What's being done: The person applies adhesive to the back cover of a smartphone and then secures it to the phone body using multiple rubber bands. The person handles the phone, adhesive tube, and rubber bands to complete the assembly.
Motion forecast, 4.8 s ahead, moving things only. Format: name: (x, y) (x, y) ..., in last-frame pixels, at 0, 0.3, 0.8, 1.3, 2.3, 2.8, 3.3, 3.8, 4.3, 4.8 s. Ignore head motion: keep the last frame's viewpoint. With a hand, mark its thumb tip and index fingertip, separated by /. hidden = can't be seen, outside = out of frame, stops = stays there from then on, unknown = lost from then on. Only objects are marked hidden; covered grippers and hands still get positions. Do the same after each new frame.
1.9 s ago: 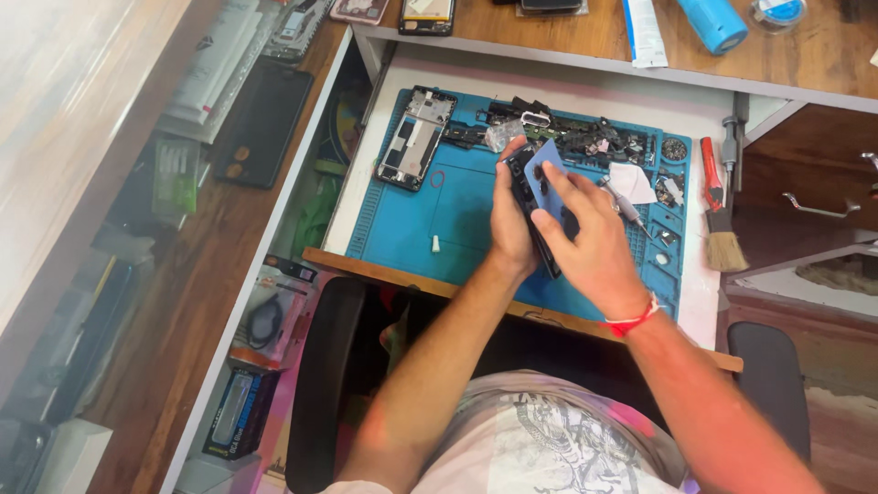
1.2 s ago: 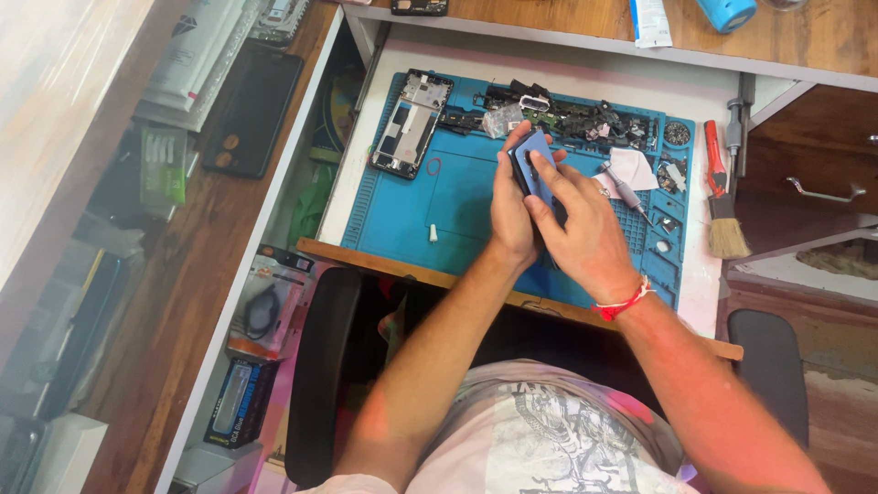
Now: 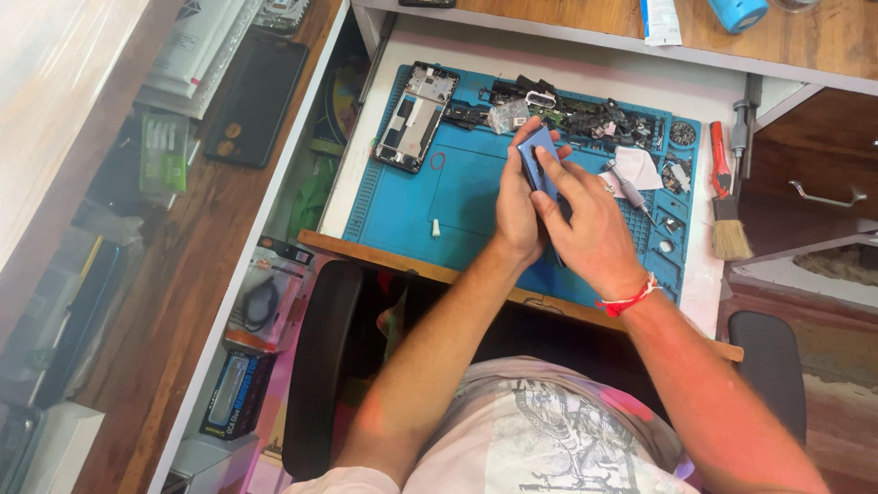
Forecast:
blue smartphone: (542, 172) (541, 171) (545, 176) (560, 173) (596, 184) (616, 217) (626, 226) (644, 228) (622, 222) (634, 242)
left hand: (510, 149)/(539, 119) (511, 149)/(539, 121) (521, 147)/(543, 136) (547, 151)/(554, 145) (575, 174)/(583, 155) (597, 208)/(606, 190) (608, 252)/(614, 222) (597, 271)/(594, 235) (626, 246)/(604, 212) (638, 269)/(708, 216)
right hand: (536, 201)/(542, 150) (536, 201)/(540, 149) (541, 201)/(547, 152) (559, 190)/(565, 160) (601, 208)/(624, 188) (611, 224)/(640, 206) (616, 236)/(636, 229) (627, 247)/(631, 256) (628, 227)/(654, 215) (640, 241)/(663, 227)

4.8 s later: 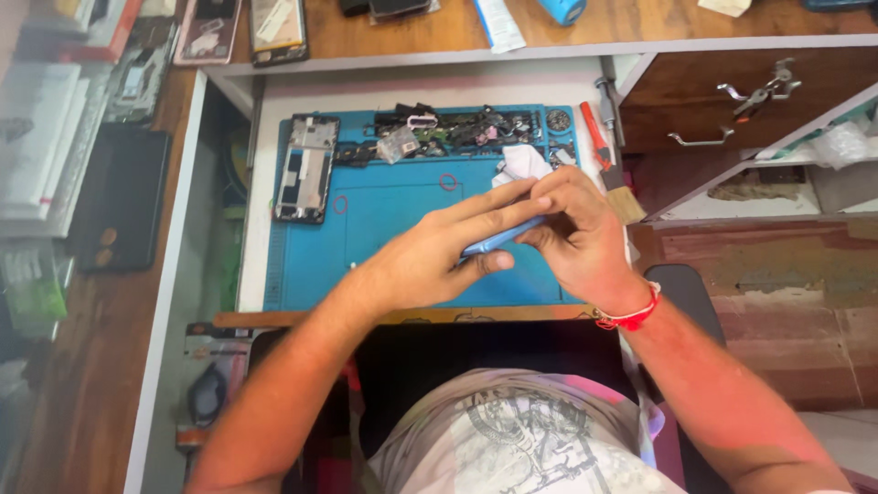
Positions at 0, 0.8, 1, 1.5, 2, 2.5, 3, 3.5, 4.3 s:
blue smartphone: (503, 237) (463, 223) (455, 224) (452, 215) (450, 217) (441, 218) (403, 210) (381, 210) (452, 213)
left hand: (511, 262)/(544, 200) (464, 227)/(488, 177) (460, 224)/(479, 174) (464, 220)/(478, 167) (461, 221)/(471, 170) (451, 223)/(458, 176) (416, 215)/(411, 164) (397, 219)/(380, 166) (423, 241)/(430, 182)

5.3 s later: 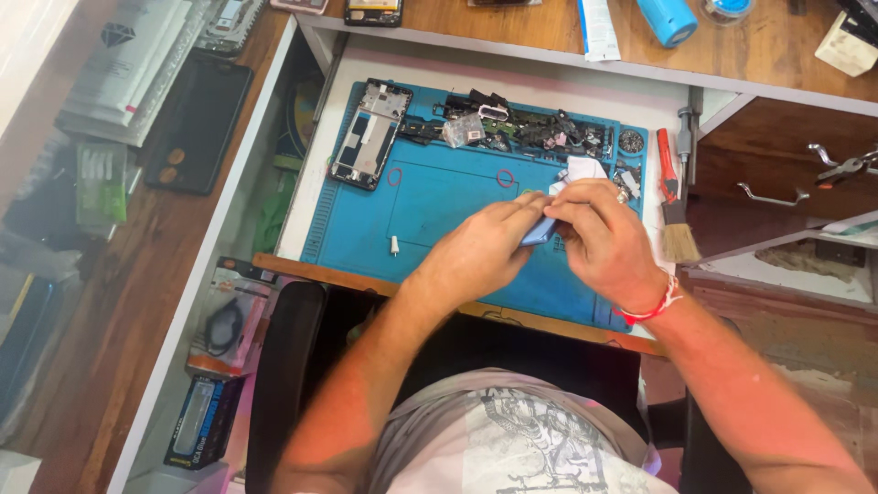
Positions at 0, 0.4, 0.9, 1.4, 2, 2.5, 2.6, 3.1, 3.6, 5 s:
blue smartphone: (540, 229) (545, 235) (547, 234) (416, 191) (477, 289) (515, 303) (521, 308) (578, 288) (497, 294) (573, 312)
red rubber band: hidden hidden hidden (562, 184) (516, 208) (554, 221) (565, 228) (695, 240) (563, 277) (584, 317)
left hand: (531, 244)/(545, 202) (526, 245)/(548, 205) (528, 248)/(552, 206) (438, 199)/(438, 152) (477, 247)/(504, 225) (518, 261)/(547, 252) (522, 267)/(551, 260) (576, 313)/(582, 288) (518, 277)/(525, 261) (570, 335)/(593, 300)
right hand: (564, 223)/(552, 208) (574, 223)/(561, 213) (575, 223)/(562, 214) (571, 181)/(567, 172) (529, 211)/(527, 209) (560, 241)/(560, 221) (559, 250)/(558, 229) outside/(860, 250) (832, 434)/(784, 377) (612, 330)/(637, 327)

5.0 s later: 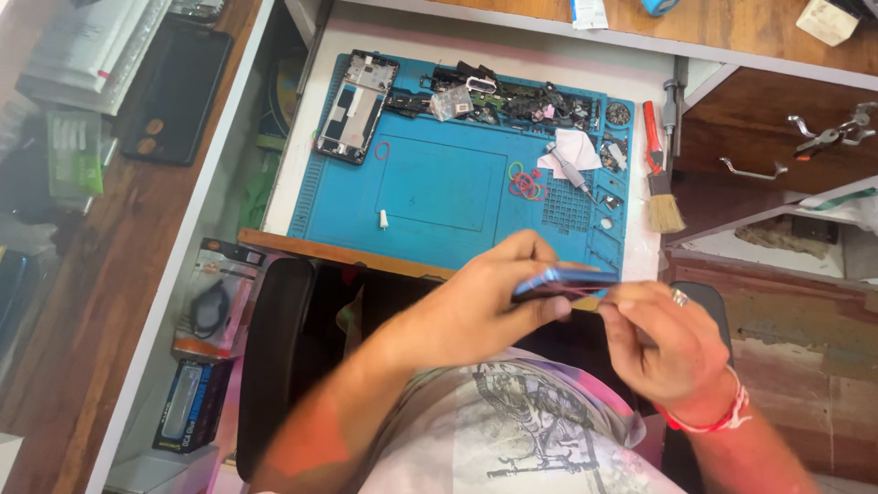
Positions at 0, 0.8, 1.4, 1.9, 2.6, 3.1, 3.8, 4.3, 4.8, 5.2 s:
blue smartphone: (565, 283) (545, 338) (549, 303) (453, 206) (455, 201) (492, 221) (516, 243) (559, 264) (542, 239) (551, 247)
red rubber band: (576, 290) (571, 256) (563, 246) (460, 144) (462, 143) (502, 161) (533, 180) (584, 235) (566, 163) (578, 157)
red rubber band: hidden hidden hidden hidden hidden (538, 189) (594, 217) (675, 257) (632, 243) (619, 232)
left hand: (563, 306)/(585, 271) (548, 274)/(590, 285) (566, 277)/(589, 259) (468, 231)/(485, 219) (467, 214)/(462, 195) (494, 220)/(508, 215) (516, 238)/(533, 239) (546, 282)/(561, 245) (535, 239)/(550, 213) (539, 233)/(567, 216)
right hand: (604, 302)/(629, 296) (612, 282)/(658, 256) (601, 259)/(602, 226) (601, 156)/(585, 142) (552, 189)/(550, 177) (545, 188)/(542, 189) (543, 226)/(544, 204) (827, 310)/(767, 244) outside/(807, 328) outside/(841, 290)

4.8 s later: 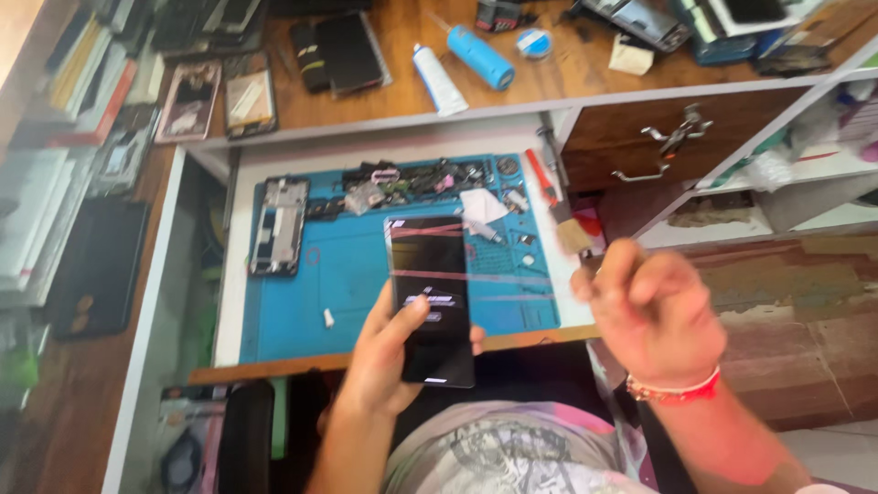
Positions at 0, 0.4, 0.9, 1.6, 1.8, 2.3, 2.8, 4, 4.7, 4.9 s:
blue smartphone: (431, 299) (436, 305) (459, 311) (457, 309) (443, 300) (469, 335) (481, 338) (491, 356) (478, 356) (480, 360)
red rubber band: (425, 231) (428, 225) (469, 283) (483, 297) (473, 285) (477, 266) (491, 268) (512, 282) (505, 299) (505, 305)
red rubber band: (494, 280) (490, 271) (468, 319) (451, 329) (452, 318) (472, 313) (479, 312) (502, 325) (489, 337) (494, 344)
left hand: (422, 303)/(432, 274) (417, 299)/(444, 273) (428, 353)/(458, 302) (412, 340)/(431, 317) (420, 331)/(434, 295) (440, 327)/(474, 303) (456, 325)/(489, 304) (476, 334)/(506, 361) (486, 342)/(494, 380) (492, 352)/(501, 395)
right hand: (701, 299)/(641, 302) (736, 253)/(655, 261) (692, 225)/(537, 228) (532, 458)/(481, 376) (480, 378)/(474, 350) (510, 325)/(520, 307) (516, 323)/(536, 302) (507, 343)/(528, 312) (513, 309)/(510, 266) (526, 299)/(512, 289)

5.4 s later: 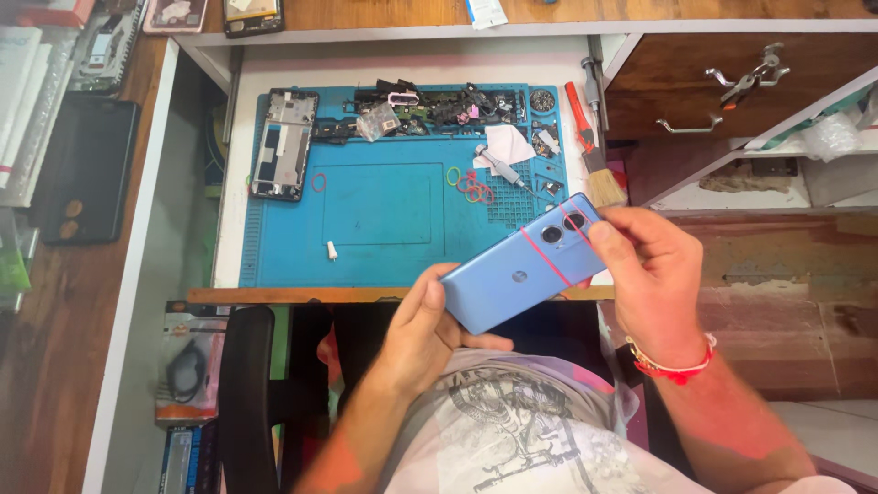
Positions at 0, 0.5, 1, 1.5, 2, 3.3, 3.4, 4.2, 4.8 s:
blue smartphone: (521, 266) (512, 280) (516, 283) (518, 282) (534, 265) (514, 285) (504, 293) (530, 306) (516, 302)
red rubber band: (575, 225) (579, 246) (590, 255) (589, 244) hidden hidden hidden (556, 351) (528, 359)
red rubber band: (545, 258) (542, 275) (546, 281) (547, 280) (563, 247) (551, 298) (550, 303) (544, 338) (522, 336)
left hand: (428, 277)/(473, 267) (433, 281)/(459, 282) (437, 282)/(456, 287) (440, 281)/(459, 292) (461, 290)/(490, 258) (461, 259)/(480, 263) (478, 267)/(481, 279) (497, 289)/(507, 261) (497, 274)/(495, 242)
right hand: (598, 231)/(586, 219) (582, 241)/(583, 232) (561, 260)/(582, 239) (571, 246)/(584, 236) (607, 204)/(592, 196) (528, 264)/(538, 213) (499, 295)/(501, 244) (532, 255)/(529, 258) (539, 237)/(534, 259)

